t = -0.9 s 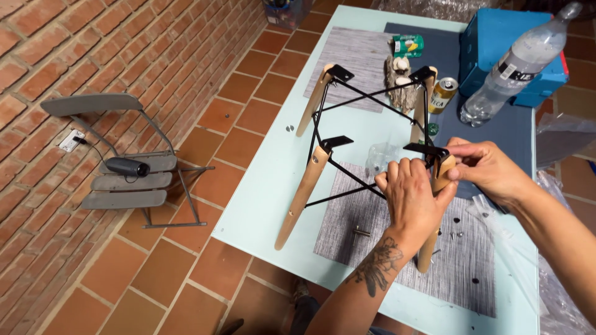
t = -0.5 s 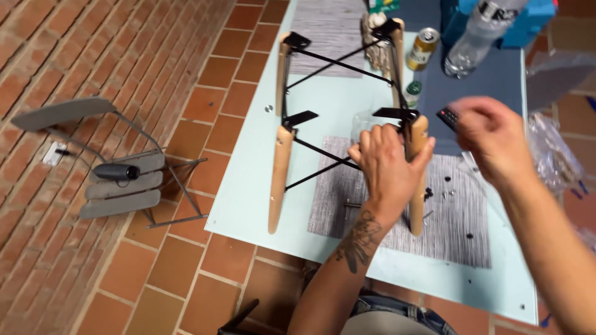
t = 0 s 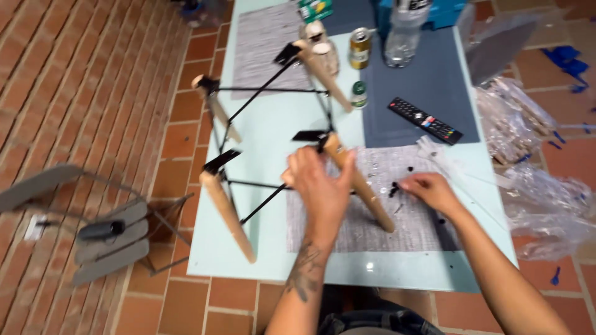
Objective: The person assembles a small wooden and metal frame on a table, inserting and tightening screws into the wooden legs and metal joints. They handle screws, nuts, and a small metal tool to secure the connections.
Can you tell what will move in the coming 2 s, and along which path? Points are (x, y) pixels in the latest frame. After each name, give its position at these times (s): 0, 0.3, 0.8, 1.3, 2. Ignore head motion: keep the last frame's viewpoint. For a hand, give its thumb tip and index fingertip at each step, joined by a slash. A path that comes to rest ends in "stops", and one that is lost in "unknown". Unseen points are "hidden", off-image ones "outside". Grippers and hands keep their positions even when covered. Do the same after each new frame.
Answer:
wooden-legged frame with black metal braces: (277, 147) (301, 133) (305, 120) (296, 130) (280, 139)
small black nut: (441, 221) (441, 221) (441, 221) (444, 220) (430, 201)
left hand: (356, 156)/(324, 160) (361, 154)/(334, 159) (363, 145)/(337, 145) (360, 152)/(332, 157) (355, 152)/(327, 163)
right hand: (400, 191)/(400, 189) (388, 173)/(386, 170) (419, 159)/(416, 154) (439, 227)/(441, 215) (429, 206)/(429, 197)

